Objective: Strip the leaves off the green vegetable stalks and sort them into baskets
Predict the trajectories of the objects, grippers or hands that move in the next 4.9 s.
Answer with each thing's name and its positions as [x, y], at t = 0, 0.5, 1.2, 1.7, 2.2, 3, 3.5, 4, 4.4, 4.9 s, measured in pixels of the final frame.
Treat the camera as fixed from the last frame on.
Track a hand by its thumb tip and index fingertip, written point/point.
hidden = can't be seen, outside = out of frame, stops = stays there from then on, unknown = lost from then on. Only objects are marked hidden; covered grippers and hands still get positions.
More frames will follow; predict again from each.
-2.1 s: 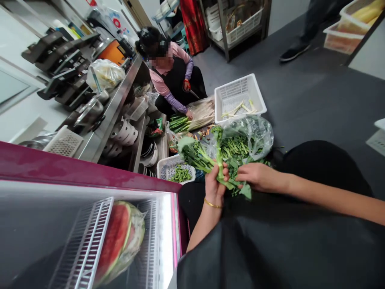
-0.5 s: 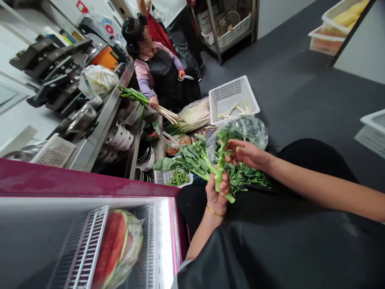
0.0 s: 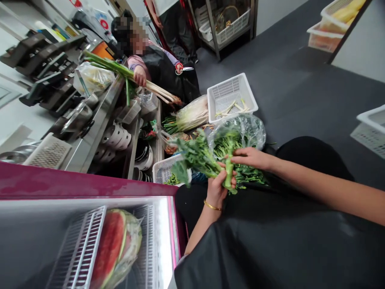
bunch of leafy green stalks: [214, 163] [228, 154] [222, 177] [217, 171] [214, 167] [210, 164] [208, 164] [211, 164] [210, 166] [211, 168]
left hand: [224, 169]/[228, 167] [241, 175]/[244, 171] [222, 171]/[218, 167] unknown
right hand: [227, 165]/[228, 164] [303, 121]/[285, 138] [215, 155]/[224, 160] [227, 153]/[230, 158] [230, 167]/[229, 169] [247, 181]/[239, 174] [231, 179]/[228, 170] [225, 159]/[231, 162] [228, 168]/[232, 169] [224, 158]/[231, 161]

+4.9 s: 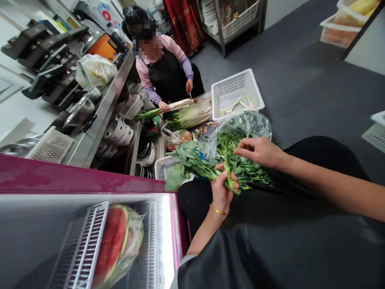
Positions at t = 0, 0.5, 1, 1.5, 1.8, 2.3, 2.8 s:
bunch of leafy green stalks: [217, 166] [217, 164] [218, 166] [219, 173] [203, 169] [215, 156] [238, 144]
left hand: [226, 171]/[227, 170] [223, 171]/[225, 172] [226, 169]/[229, 170] [232, 171]/[224, 164] [211, 168]/[213, 163] [231, 164]/[235, 164] [256, 170]/[257, 175]
right hand: [231, 156]/[238, 159] [238, 163]/[235, 160] [234, 159]/[237, 162] [224, 149]/[228, 148] [204, 158]/[208, 157] [237, 153]/[237, 156] [318, 121]/[306, 137]

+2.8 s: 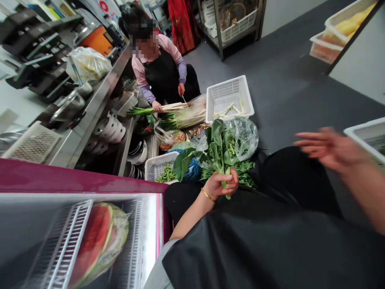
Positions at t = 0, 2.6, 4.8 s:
bunch of leafy green stalks: [219, 153] [201, 166] [221, 169]
left hand: [231, 178]/[233, 182] [205, 170]/[213, 176] [221, 172]/[228, 170]
right hand: [287, 138]/[278, 150] [228, 181]/[229, 175] [316, 129]/[298, 141]

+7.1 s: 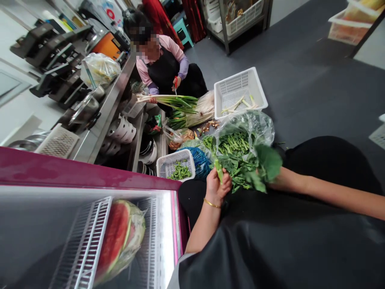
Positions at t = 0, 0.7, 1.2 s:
bunch of leafy green stalks: [217, 163] [225, 165] [225, 164]
left hand: [217, 163]/[224, 171] [222, 164]/[232, 171] [224, 168]/[229, 182]
right hand: [254, 182]/[259, 178] [241, 176]/[237, 169] [236, 167]/[237, 167]

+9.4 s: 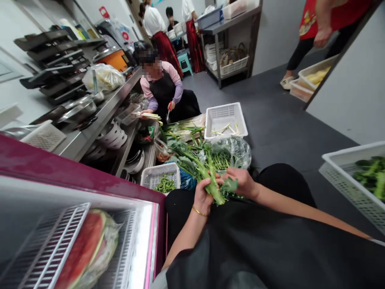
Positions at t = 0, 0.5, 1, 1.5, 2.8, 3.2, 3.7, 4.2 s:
bunch of leafy green stalks: [205, 167] [201, 160] [205, 160] [202, 164] [197, 175] [202, 172] [211, 171] [225, 162]
left hand: [210, 179]/[211, 171] [222, 183]/[219, 178] [222, 186]/[219, 182] [219, 192]/[219, 181] [200, 189]/[204, 184] [207, 194]/[209, 188] [213, 190]/[219, 187] [233, 183]/[232, 182]
right hand: [220, 181]/[225, 182] [214, 164]/[222, 171] [218, 163]/[223, 170] [221, 159]/[216, 164] [217, 189]/[222, 191] [215, 166]/[217, 170] [227, 187]/[223, 184] [351, 146]/[312, 158]

